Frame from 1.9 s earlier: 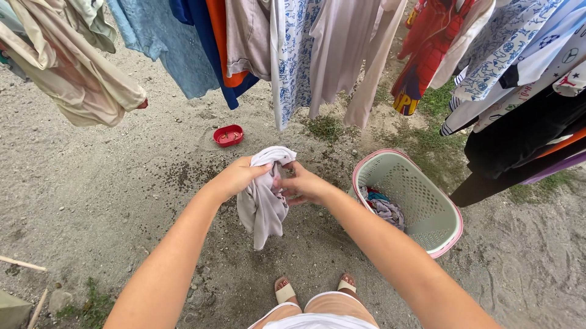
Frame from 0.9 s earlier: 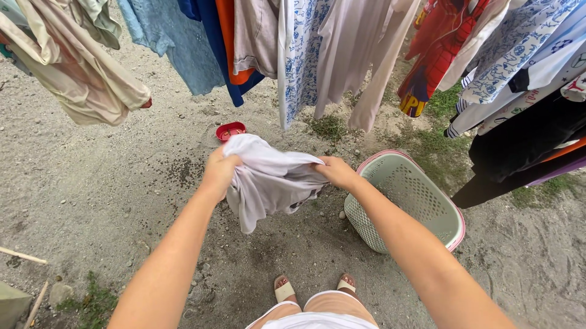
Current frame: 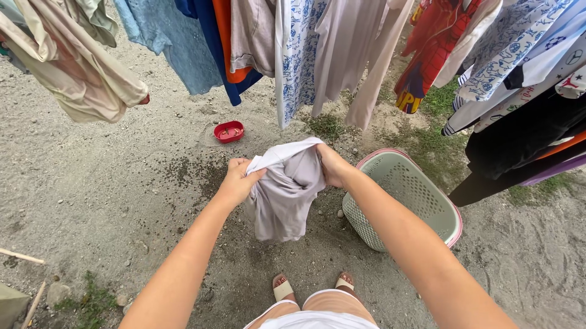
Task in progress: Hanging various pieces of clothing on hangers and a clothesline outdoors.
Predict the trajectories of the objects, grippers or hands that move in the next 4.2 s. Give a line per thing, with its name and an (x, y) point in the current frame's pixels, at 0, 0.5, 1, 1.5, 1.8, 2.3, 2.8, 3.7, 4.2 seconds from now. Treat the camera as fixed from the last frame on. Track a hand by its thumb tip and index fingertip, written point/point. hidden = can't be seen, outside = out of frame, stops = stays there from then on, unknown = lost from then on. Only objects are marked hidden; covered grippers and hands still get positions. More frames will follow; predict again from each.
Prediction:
white T-shirt with pink and black print: (284, 190) (283, 179) (276, 202) (269, 182) (266, 188) (243, 195) (247, 145) (235, 194) (215, 164)
left hand: (263, 172)/(262, 166) (257, 160)/(268, 157) (260, 164)/(272, 158) (264, 178)/(273, 152) (252, 165)/(249, 144) (240, 165)/(232, 139) (250, 163)/(247, 144) (167, 183)/(169, 180) (155, 159)/(160, 145)
right hand: (313, 141)/(297, 150) (313, 151)/(301, 155) (311, 164)/(311, 156) (271, 181)/(268, 175) (290, 175)/(273, 173) (333, 147)/(336, 144) (254, 161)/(251, 153) (261, 122)/(261, 115) (243, 106)/(248, 103)

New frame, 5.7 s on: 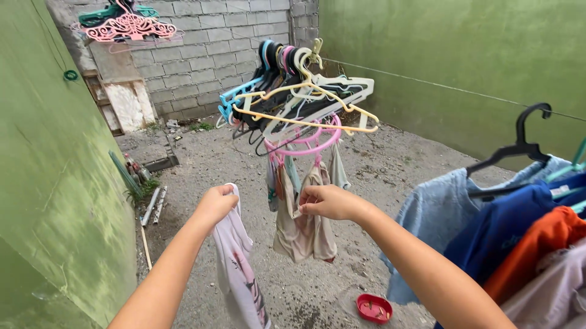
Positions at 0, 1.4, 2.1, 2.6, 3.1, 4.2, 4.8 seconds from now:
white T-shirt with pink and black print: (238, 270) (199, 196) (208, 199) (202, 231) (209, 263) (222, 259) (241, 261)
black plastic hanger: hidden hidden (225, 69) (186, 147) (211, 191) (245, 207) (254, 202)
left hand: (235, 200)/(237, 191) (186, 155)/(187, 156) (191, 159)/(193, 159) (184, 185)/(180, 172) (194, 207)/(203, 196) (196, 202)/(198, 183) (193, 205)/(193, 199)
right hand: (303, 211)/(303, 207) (270, 49)/(283, 35) (222, 20)/(231, 1) (184, 81)/(188, 71) (232, 157)/(232, 162) (264, 185)/(276, 182) (275, 180)/(287, 175)

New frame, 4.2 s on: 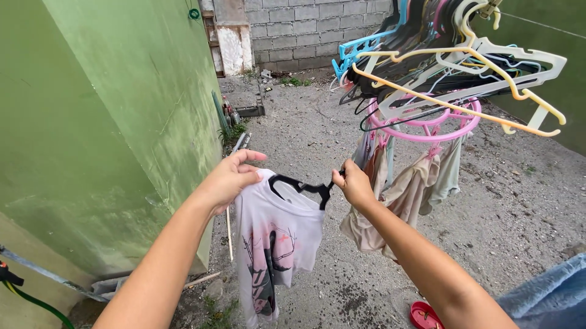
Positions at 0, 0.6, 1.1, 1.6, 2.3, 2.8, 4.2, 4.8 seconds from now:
white T-shirt with pink and black print: (273, 242) (290, 247) (293, 237) (316, 242) (339, 263) (352, 258) (373, 226) (377, 235)
black plastic hanger: (307, 190) (317, 188) (323, 194) (324, 191) (347, 211) (366, 202) (380, 165) (408, 167)
left hand: (261, 178)/(266, 159) (257, 179)/(259, 173) (264, 175)/(268, 169) (278, 200)/(280, 194) (319, 221)/(311, 221) (314, 221)/(300, 218) (323, 186)/(315, 179) (351, 198)/(342, 184)
right hand: (332, 172)/(346, 172) (345, 170)/(360, 168) (338, 174)/(351, 169) (328, 167)/(338, 157) (339, 188)/(349, 177) (370, 178)/(382, 166) (458, 159)/(458, 164) (409, 164)/(423, 162)

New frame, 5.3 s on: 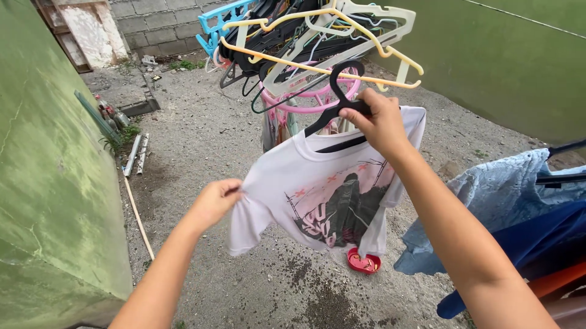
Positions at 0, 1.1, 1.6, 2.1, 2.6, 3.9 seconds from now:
white T-shirt with pink and black print: (330, 194) (319, 213) (304, 207) (307, 204) (316, 206) (318, 219)
black plastic hanger: (341, 111) (323, 138) (310, 146) (317, 131) (323, 133) (336, 138)
left hand: (243, 196)/(247, 192) (308, 148)/(297, 146) (296, 152)/(283, 151) (301, 137)/(288, 135) (307, 143)/(301, 139) (319, 140)/(311, 140)
right hand: (340, 113)/(357, 109) (368, 121)/(370, 114) (376, 134)/(372, 132) (388, 140)/(382, 138) (381, 151)/(382, 138) (324, 226)/(322, 215)

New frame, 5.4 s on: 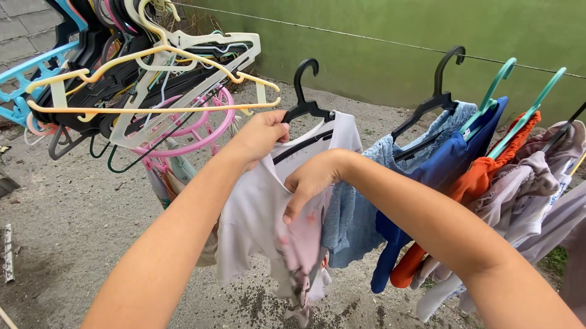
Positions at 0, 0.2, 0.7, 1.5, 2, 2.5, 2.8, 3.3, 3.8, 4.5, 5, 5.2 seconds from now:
white T-shirt with pink and black print: (279, 219) (280, 220) (282, 185) (314, 188) (310, 205) (307, 186) (307, 186) (307, 186) hidden hidden hidden hidden
black plastic hanger: (307, 111) (306, 107) (327, 73) (364, 79) (360, 90) (360, 90) (360, 90) hidden hidden hidden hidden hidden
left hand: (288, 127)/(293, 132) (289, 123)/(297, 123) (308, 100)/(323, 87) (342, 104)/(351, 91) (336, 121)/(329, 98) (243, 177)/(247, 177) (260, 242)/(259, 239) (359, 323)/(357, 321) outside outside outside outside
right hand: (288, 222)/(304, 208) (289, 220)/(303, 205) (322, 165)/(329, 151) (331, 178)/(333, 161) (321, 176)/(319, 165) (334, 288)/(324, 279) (364, 320)/(358, 305) outside outside outside outside outside

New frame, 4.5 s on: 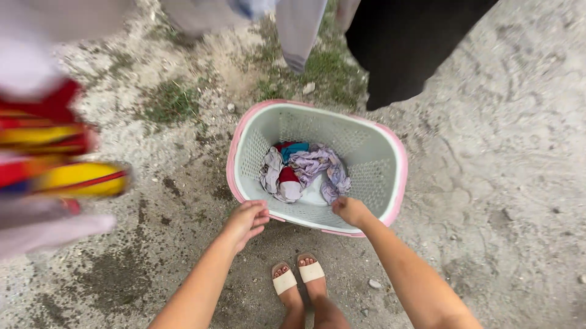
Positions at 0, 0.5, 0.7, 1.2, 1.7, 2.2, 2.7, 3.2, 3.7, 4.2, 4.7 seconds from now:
lilac garment: (313, 164) (313, 164) (313, 159) (317, 157) (310, 184) (296, 186) (311, 159) (325, 165) (364, 159) (355, 137) (324, 178)
left hand: (262, 205)/(266, 204) (265, 155)/(262, 163) (271, 156)/(267, 165) (283, 171)/(276, 175) (295, 169)/(306, 175) (293, 196)/(287, 162) (321, 260)/(324, 214) (256, 208)/(245, 188) (410, 297)/(368, 239) (336, 201)/(336, 175) (341, 137)/(387, 130)
right hand: (333, 208)/(336, 207) (312, 172)/(311, 167) (318, 167)/(318, 164) (326, 164)/(324, 165) (357, 201)/(354, 201) (350, 196)/(346, 190) (362, 140)/(342, 120) (445, 129)/(438, 108) outside unknown

